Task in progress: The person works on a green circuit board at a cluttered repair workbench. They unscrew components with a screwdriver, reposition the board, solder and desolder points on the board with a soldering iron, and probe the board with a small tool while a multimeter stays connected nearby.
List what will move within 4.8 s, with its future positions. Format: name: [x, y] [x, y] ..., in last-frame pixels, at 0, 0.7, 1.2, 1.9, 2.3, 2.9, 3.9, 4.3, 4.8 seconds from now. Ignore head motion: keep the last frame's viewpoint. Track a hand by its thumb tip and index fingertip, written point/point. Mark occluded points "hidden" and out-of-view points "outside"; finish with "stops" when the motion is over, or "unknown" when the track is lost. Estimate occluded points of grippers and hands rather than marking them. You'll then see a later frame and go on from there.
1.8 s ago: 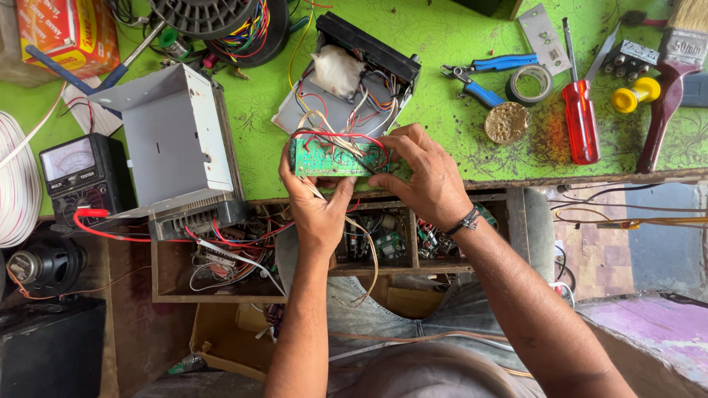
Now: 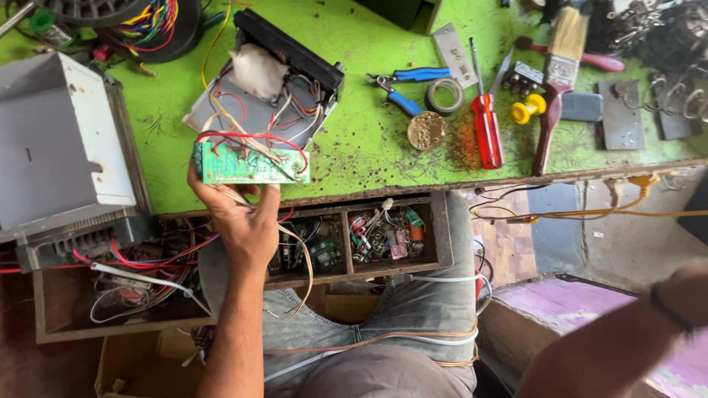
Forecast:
blue-handled soldering iron: hidden [532, 176] [392, 164] [388, 169] [385, 158] [386, 157] [387, 146] [386, 146] [388, 153]

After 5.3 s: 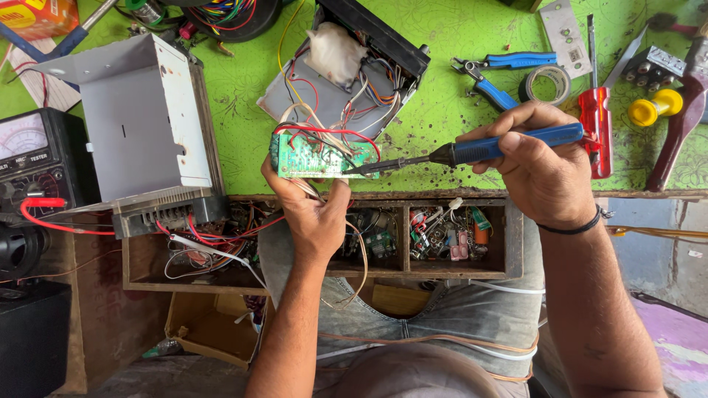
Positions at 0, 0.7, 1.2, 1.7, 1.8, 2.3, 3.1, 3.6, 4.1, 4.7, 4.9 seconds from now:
blue-handled soldering iron: [469, 151] [460, 134] [470, 141] [471, 149] [470, 152] [481, 166] [477, 163] [476, 162] [468, 174] stops
right hand: [513, 138]/[502, 137] [505, 105]/[491, 111] [515, 116]/[501, 117] [516, 125]/[502, 130] [514, 129]/[500, 133] [525, 154]/[516, 155] [521, 151]/[511, 152] [515, 154]/[502, 150] [507, 174]/[495, 163] [517, 171]/[507, 168] [512, 170]/[502, 166]

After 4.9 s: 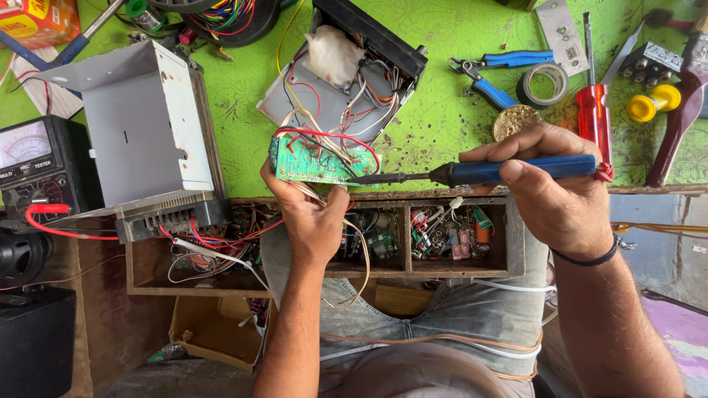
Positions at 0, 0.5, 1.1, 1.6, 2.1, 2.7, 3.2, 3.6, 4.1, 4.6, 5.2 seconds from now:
blue-handled soldering iron: [471, 174] [467, 167] [471, 179] [464, 178] [468, 182] [463, 178] [459, 189] [459, 188] [460, 181] [467, 176] [438, 268]
right hand: [511, 168]/[502, 164] [505, 164]/[493, 159] [503, 189]/[493, 170] [498, 184]/[487, 169] [501, 191]/[492, 174] [497, 182]/[487, 166] [492, 203]/[485, 186] [488, 198]/[483, 182] [493, 184]/[484, 170] [503, 180]/[494, 167] [446, 297]/[451, 292]

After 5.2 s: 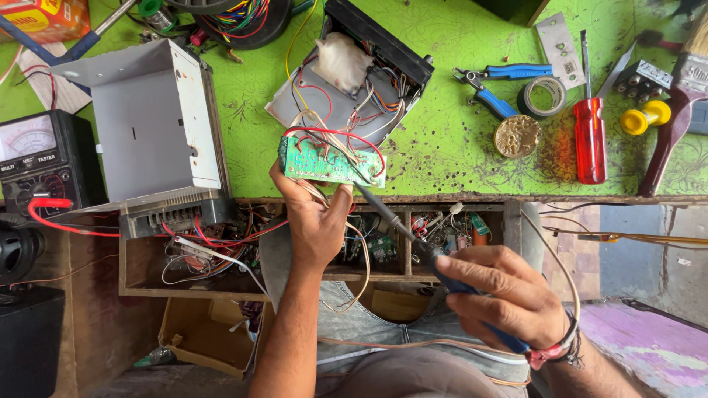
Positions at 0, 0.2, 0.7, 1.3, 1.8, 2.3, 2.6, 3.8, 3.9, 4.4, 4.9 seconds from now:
blue-handled soldering iron: [442, 270] [440, 267] [426, 267] [431, 271] [428, 267] [453, 268] [449, 252] [463, 233] stops
right hand: [450, 298]/[456, 293] [446, 305]/[451, 297] [435, 304]/[437, 298] [436, 305]/[438, 299] [436, 305]/[436, 296] [458, 299]/[462, 287] [463, 283]/[466, 270] [491, 254]/[482, 242] [488, 255]/[480, 244] [496, 256]/[489, 245] [494, 256]/[486, 243]

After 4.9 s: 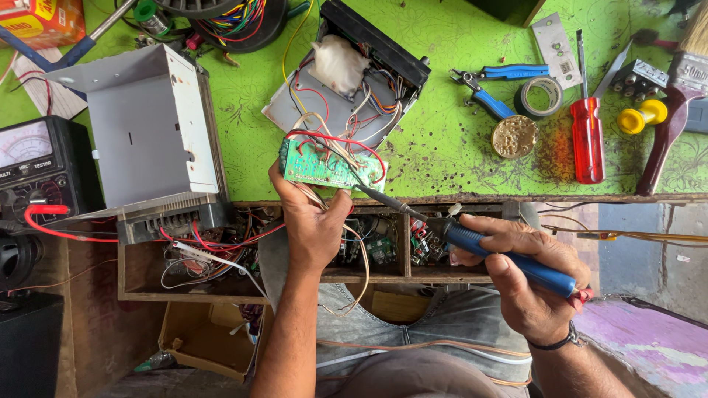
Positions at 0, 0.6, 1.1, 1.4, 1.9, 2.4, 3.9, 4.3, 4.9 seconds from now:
green circuit board with wires: [333, 164] [333, 164] [331, 164] [332, 163] [333, 165] [333, 166] [362, 177] [364, 177] [361, 183]
blue-handled soldering iron: [465, 238] [461, 238] [464, 238] [459, 237] [458, 237] [465, 241] [623, 274] [439, 195] [473, 227]
left hand: [347, 186]/[302, 150] [348, 188]/[301, 150] [347, 186]/[301, 149] [343, 189]/[300, 151] [344, 189]/[300, 151] [344, 191]/[301, 152] [335, 194]/[312, 161] [346, 208]/[335, 174] [319, 201]/[295, 180]
right hand: [493, 257]/[485, 244] [481, 254]/[477, 243] [484, 254]/[479, 242] [486, 256]/[480, 243] [484, 257]/[478, 245] [486, 261]/[480, 251] [687, 324]/[672, 292] [373, 259]/[389, 228] [394, 247]/[389, 259]

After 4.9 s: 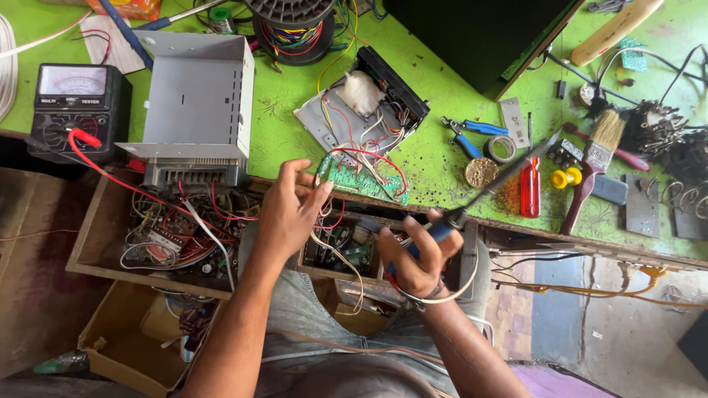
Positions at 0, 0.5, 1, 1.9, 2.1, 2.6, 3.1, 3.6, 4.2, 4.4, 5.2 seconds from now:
blue-handled soldering iron: [448, 223] [488, 235] [671, 241] [547, 231] [500, 267] [444, 243] stops
left hand: [329, 185]/[310, 168] [363, 238]/[353, 193] [354, 201]/[325, 141] [354, 187]/[344, 137] stops
right hand: [382, 236]/[380, 239] [417, 240]/[422, 252] [652, 254]/[666, 245] [545, 245]/[555, 242] [514, 281]/[520, 272] [448, 258]/[459, 247] stops

